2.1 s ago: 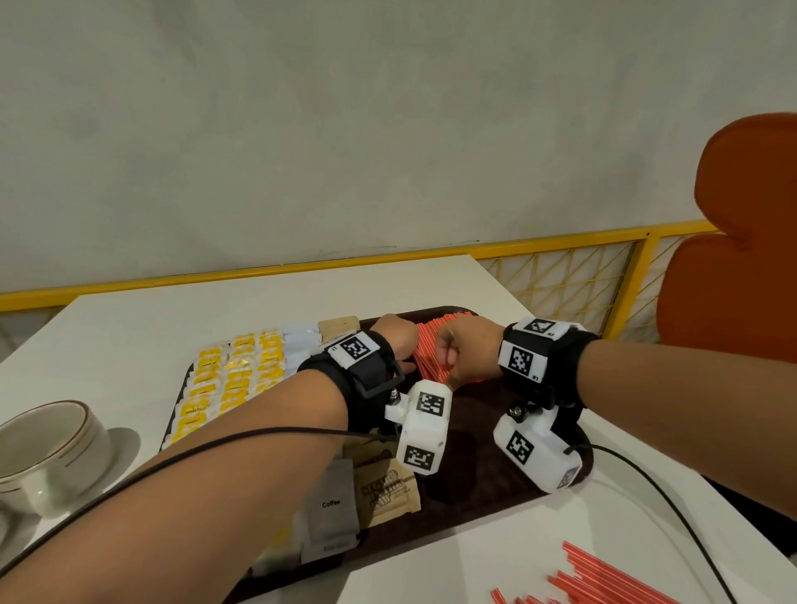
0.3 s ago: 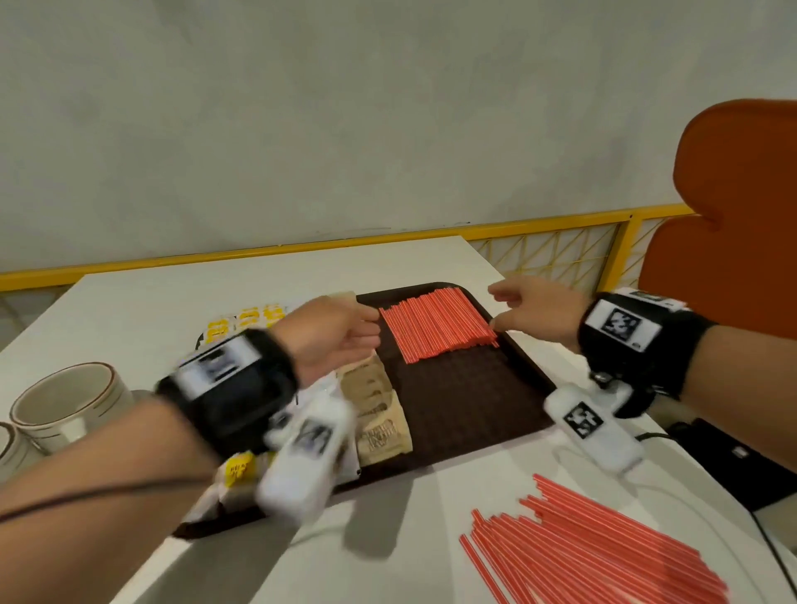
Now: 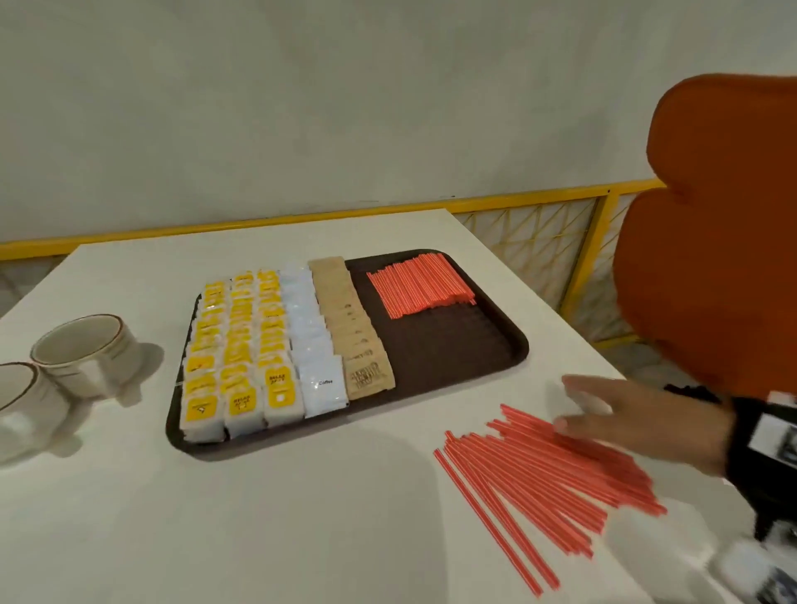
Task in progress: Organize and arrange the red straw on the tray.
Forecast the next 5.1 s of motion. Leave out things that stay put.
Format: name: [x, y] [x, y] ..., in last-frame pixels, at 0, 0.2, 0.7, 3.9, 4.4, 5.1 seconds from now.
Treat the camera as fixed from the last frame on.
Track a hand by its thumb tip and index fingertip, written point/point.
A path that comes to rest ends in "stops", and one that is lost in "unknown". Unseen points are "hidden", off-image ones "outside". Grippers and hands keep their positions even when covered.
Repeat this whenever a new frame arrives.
bundle of red straws: [542, 479] hidden hidden [332, 486] [335, 482] [308, 470]

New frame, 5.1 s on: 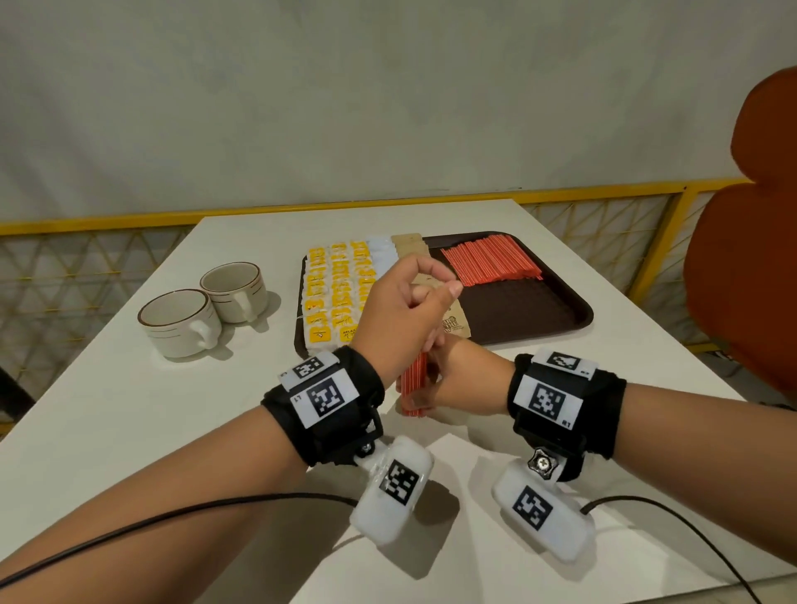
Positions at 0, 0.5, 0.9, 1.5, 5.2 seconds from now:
bundle of red straws: [415, 371] [416, 358] [453, 256] [459, 236] [471, 253]
row of red straws: [491, 259] [491, 259] [491, 259] [491, 259] [492, 242]
left hand: [452, 284]/[452, 285] [451, 263]/[452, 267] [439, 187]/[449, 201] [456, 247]/[458, 242] unknown
right hand: [396, 405]/[400, 379] [388, 384]/[393, 376] [437, 273]/[439, 271] [459, 257]/[462, 257] [481, 271]/[469, 272]

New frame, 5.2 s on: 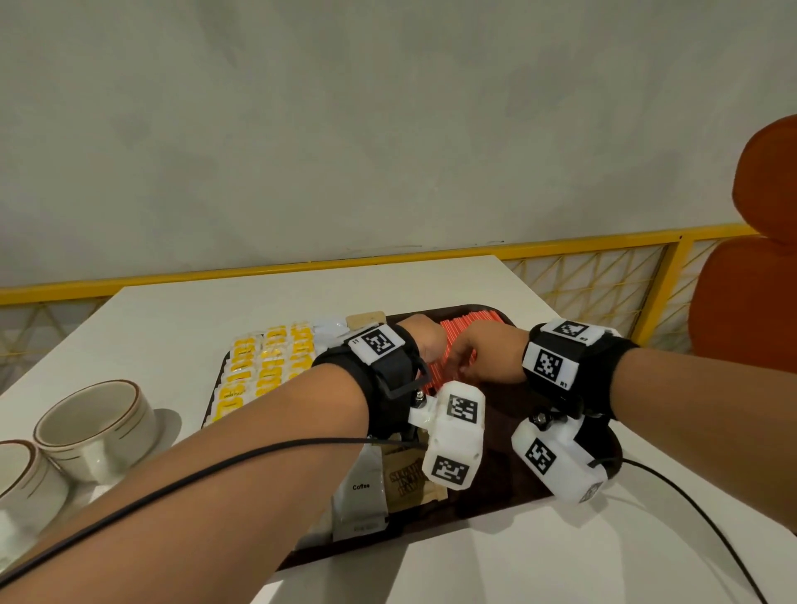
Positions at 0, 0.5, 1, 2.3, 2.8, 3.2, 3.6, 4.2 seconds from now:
bundle of red straws: [446, 350] [435, 357] [424, 354] [436, 355] [444, 355] [446, 351] [428, 269] [428, 269]
row of red straws: [473, 324] [474, 329] [469, 330] [478, 333] [478, 333] [479, 332] [465, 262] [465, 262]
right hand: [460, 374]/[444, 374] [458, 387]/[443, 392] [465, 384]/[444, 389] [467, 386]/[438, 393] [478, 383]/[458, 394] [475, 386]/[448, 393] [511, 349]/[495, 348] [586, 408]/[586, 405]

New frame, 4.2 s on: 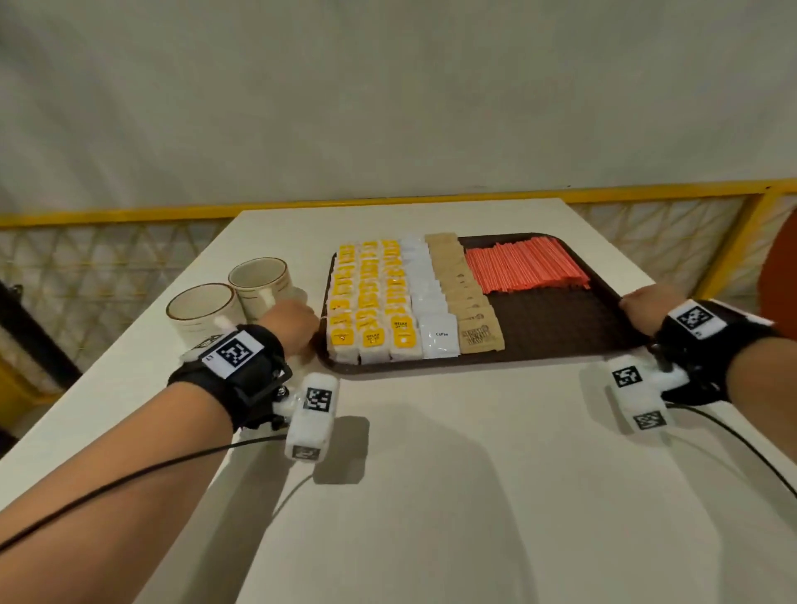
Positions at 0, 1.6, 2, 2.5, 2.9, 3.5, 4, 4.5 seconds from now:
brown tray with sachets: [471, 300] [477, 221] stops
white cup with dark brown rim: [205, 314] [205, 314] [205, 314] [223, 334] [240, 333] [290, 300] [292, 283] [302, 210]
white cup with thin brown rim: [261, 286] [261, 286] [261, 286] [261, 286] [274, 283] [361, 267] [356, 255] [342, 192]
left hand: [316, 328]/[321, 320] [371, 233]/[368, 243] [358, 225]/[357, 232] [239, 322]/[198, 271] [238, 320]/[210, 276] [292, 281]/[254, 285] [302, 278]/[308, 278] [294, 208]/[298, 203]
right hand: [627, 310]/[628, 313] [591, 237]/[594, 244] unknown

